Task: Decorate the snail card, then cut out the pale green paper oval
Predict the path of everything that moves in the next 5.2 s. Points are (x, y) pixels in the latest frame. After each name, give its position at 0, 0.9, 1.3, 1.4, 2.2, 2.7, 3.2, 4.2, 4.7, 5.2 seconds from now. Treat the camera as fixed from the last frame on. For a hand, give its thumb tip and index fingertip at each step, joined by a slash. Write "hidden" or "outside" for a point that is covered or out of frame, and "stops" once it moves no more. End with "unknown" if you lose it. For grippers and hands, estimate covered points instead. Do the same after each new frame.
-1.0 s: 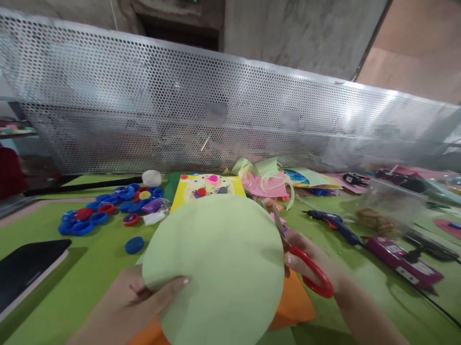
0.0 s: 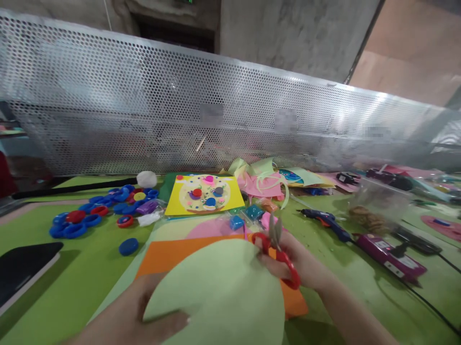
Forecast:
pale green paper oval: (220, 297) (208, 277) (209, 279) (208, 280) (217, 302) (218, 298) (209, 293) (209, 292) (205, 288) (204, 288)
red-handled scissors: (275, 251) (279, 249) (277, 251) (277, 250) (276, 248) (283, 255) (282, 253) (278, 264) stops
left hand: (187, 301)/(183, 282) (180, 267)/(175, 286) (180, 270)/(174, 283) (181, 274)/(171, 288) (192, 287)/(190, 298) (194, 293)/(194, 284) (177, 259)/(175, 255) (172, 266)/(173, 260) (167, 261)/(165, 262) (169, 259)/(166, 262)
right hand: (259, 263)/(266, 259) (274, 257)/(276, 266) (273, 266)/(278, 271) (271, 267)/(277, 270) (266, 257)/(270, 264) (264, 265)/(269, 268) (283, 268)/(269, 268) (272, 279)/(275, 289) (274, 276)/(270, 279) (271, 282)/(270, 285)

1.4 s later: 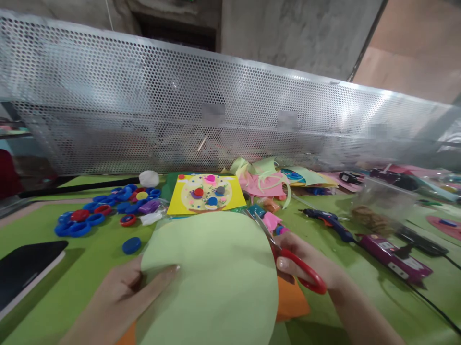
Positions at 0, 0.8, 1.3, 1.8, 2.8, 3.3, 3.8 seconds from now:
pale green paper oval: (210, 280) (219, 302) (220, 299) (211, 293) (211, 293) (207, 288) (206, 288)
red-handled scissors: (279, 251) (279, 248) (285, 256) (284, 254) (280, 265) stops
left hand: (183, 274)/(174, 288) (194, 287)/(192, 298) (196, 293)/(196, 284) (179, 260)/(177, 255) (174, 266)/(175, 259) (169, 261)/(167, 261) (171, 259)/(169, 262)
right hand: (274, 268)/(279, 271) (268, 258)/(272, 265) (266, 266)/(271, 268) (285, 269)/(271, 269) (274, 281)/(277, 290) (276, 277)/(272, 280) (273, 283)/(272, 286)

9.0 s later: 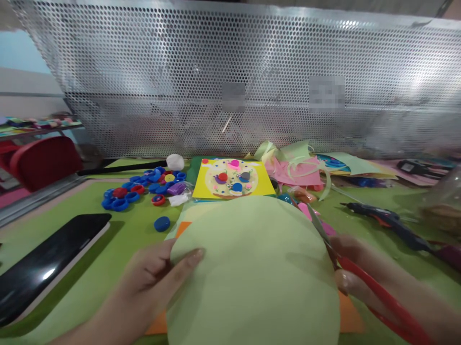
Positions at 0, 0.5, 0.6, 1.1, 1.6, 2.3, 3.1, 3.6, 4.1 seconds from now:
pale green paper oval: (253, 276) (253, 276) (253, 276) (250, 276) (250, 275) (248, 275) (242, 278) (233, 279) (201, 199)
red-handled scissors: (339, 260) (339, 257) (338, 258) (339, 257) (337, 258) (335, 257) (333, 256) (330, 256) hidden
left hand: (205, 260)/(206, 268) (208, 257)/(207, 269) (205, 253)/(210, 255) (203, 250)/(209, 254) (206, 254)/(209, 262) (205, 255)/(206, 269) (201, 252)/(191, 278) (194, 248)/(185, 268) (173, 197)/(173, 205)
right hand: (332, 268)/(308, 257) (322, 263)/(321, 272) (322, 265)/(326, 278) (333, 262)/(326, 277) (321, 269)/(324, 278) unknown

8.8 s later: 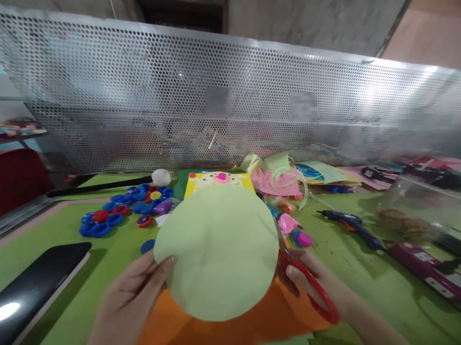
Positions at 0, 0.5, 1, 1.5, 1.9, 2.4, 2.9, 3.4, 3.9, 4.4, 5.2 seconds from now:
pale green paper oval: (217, 251) (219, 250) (222, 252) (224, 256) (226, 260) (231, 272) (234, 280) (235, 281) (236, 283) (239, 292) hidden
red-handled scissors: (291, 261) (291, 258) (292, 255) (293, 254) (293, 253) (300, 257) (301, 260) (299, 259) (298, 259) (298, 261) (301, 255)
left hand: (175, 261)/(173, 242) (176, 262)/(179, 244) (184, 264)/(188, 252) (187, 264)/(191, 259) (189, 266)/(194, 261) (194, 269)/(202, 264) (197, 271)/(205, 276) (198, 274)/(205, 282) (201, 277)/(203, 287) (203, 283)/(205, 298) unknown
right hand: (285, 266)/(284, 280) (286, 263)/(286, 278) (286, 257)/(289, 281) (286, 253)/(293, 279) (283, 249)/(288, 273) (284, 254)/(298, 273) (281, 257)/(300, 278) (282, 259)/(300, 278) (282, 263)/(304, 284) (283, 266)/(308, 288) (279, 259)/(295, 271)

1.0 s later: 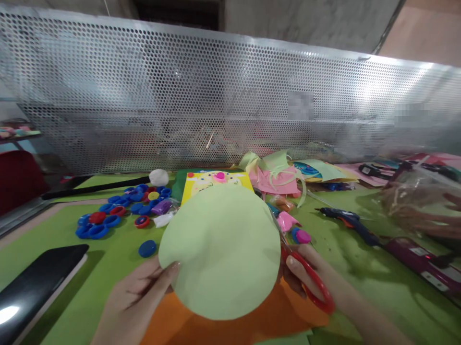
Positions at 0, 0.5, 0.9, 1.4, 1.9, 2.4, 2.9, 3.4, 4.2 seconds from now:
pale green paper oval: (220, 252) (223, 256) (225, 260) (230, 272) (233, 279) (234, 281) (235, 282) (238, 291) hidden
red-handled scissors: (290, 253) (291, 252) (291, 251) (298, 255) (300, 257) (298, 257) (297, 257) (297, 258) (299, 253)
left hand: (182, 265)/(186, 252) (185, 265)/(190, 260) (188, 267)/(193, 261) (192, 270)/(200, 264) (196, 271)/(203, 276) (197, 274)/(204, 282) (199, 277)/(202, 287) (202, 283)/(204, 298) unknown
right hand: (284, 255)/(288, 279) (285, 252)/(292, 277) (281, 248)/(286, 271) (282, 252)/(296, 271) (279, 255)/(299, 275) (280, 258)/(299, 275) (280, 261)/(303, 281) (281, 264)/(307, 285) (278, 257)/(294, 269)

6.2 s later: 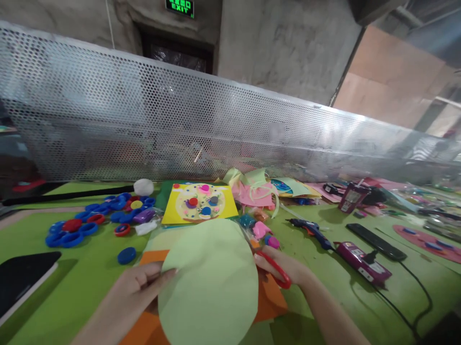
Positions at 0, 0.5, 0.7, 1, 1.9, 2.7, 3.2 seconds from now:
pale green paper oval: (209, 282) (212, 285) (208, 283) (208, 290) (209, 305) (207, 317) (206, 322)
red-handled scissors: (261, 255) (263, 253) (261, 252) (261, 256) (260, 261) (259, 267) (260, 270)
left hand: (183, 268)/(178, 287) (185, 271)/(181, 286) (184, 268)/(180, 285) (184, 271)/(176, 293) (185, 280)/(166, 302) (184, 284)/(163, 306) (185, 288)/(162, 309)
right hand: (250, 256)/(266, 278) (249, 254)/(266, 276) (249, 255)/(265, 274) (250, 259)/(267, 279) (248, 271)/(265, 273) (249, 282)/(270, 278) (250, 286)/(272, 283)

